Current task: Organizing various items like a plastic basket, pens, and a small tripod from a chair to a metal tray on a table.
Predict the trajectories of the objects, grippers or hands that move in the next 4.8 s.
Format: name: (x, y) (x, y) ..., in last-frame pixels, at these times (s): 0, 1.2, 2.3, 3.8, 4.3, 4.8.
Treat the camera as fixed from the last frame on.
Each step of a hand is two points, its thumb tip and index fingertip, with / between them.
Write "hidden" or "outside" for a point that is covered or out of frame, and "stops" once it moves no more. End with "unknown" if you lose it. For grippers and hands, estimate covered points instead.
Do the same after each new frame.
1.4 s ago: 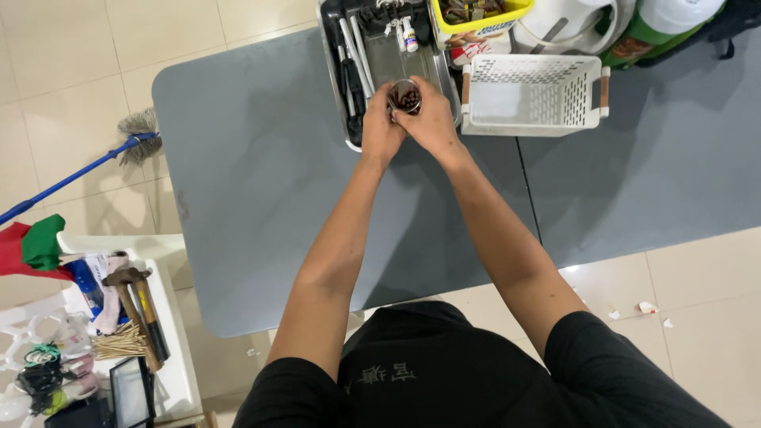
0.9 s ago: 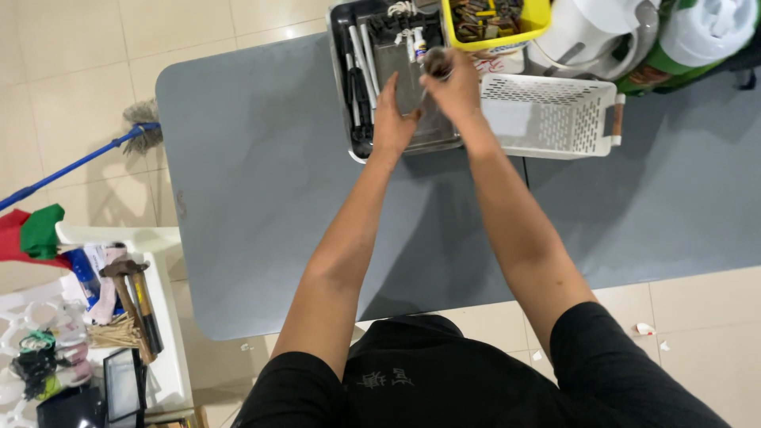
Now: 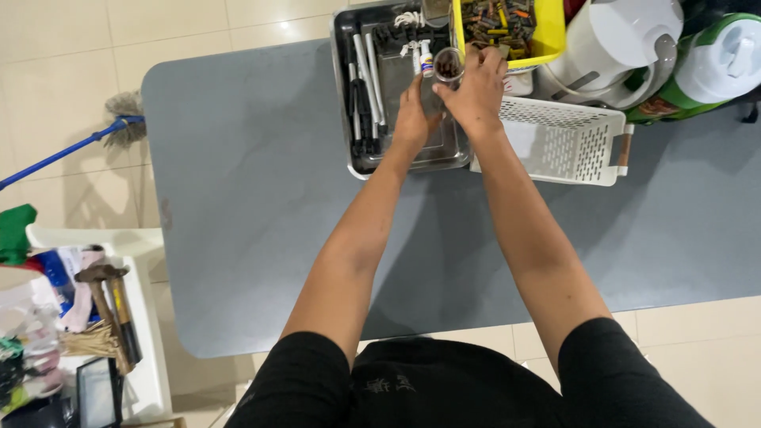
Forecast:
small clear cup of dark pieces: (448, 65) (457, 88) hidden hidden hidden hidden
folded pink cloth: (81, 300) (81, 300) (81, 300) (81, 300) (112, 395) (103, 394)
bunch of hammers: (113, 309) (113, 309) (113, 309) (113, 309) (161, 383) (195, 364)
left hand: (440, 115)/(418, 70) (429, 136)/(405, 85) (242, 350)/(191, 344) (170, 396)/(145, 392) (177, 378)/(168, 370) (178, 381)/(165, 375)
right hand: (438, 88)/(468, 46) (431, 135)/(434, 97) (239, 352)/(202, 345) (182, 387)/(182, 371) (191, 375)/(202, 365) (189, 373)/(197, 368)

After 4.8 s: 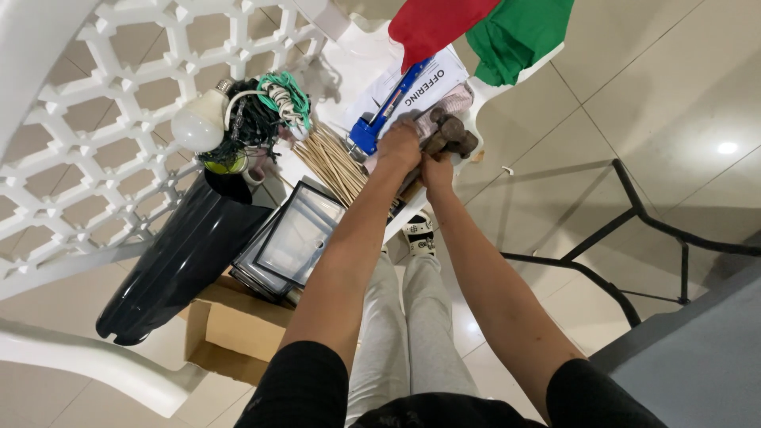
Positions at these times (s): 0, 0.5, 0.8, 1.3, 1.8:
folded pink cloth: (428, 117) (428, 148) (415, 140) (467, 169) outside
bunch of hammers: (433, 150) (429, 167) (429, 165) (424, 199) (424, 199)
left hand: (414, 150)/(404, 123) (408, 176)/(393, 153) (381, 174)/(376, 156) (422, 191)/(416, 159) (502, 332)/(502, 326)
right hand: (423, 153)/(427, 153) (433, 155)/(436, 155) (448, 150)/(451, 148) (441, 134)/(439, 125) (545, 215)/(530, 213)

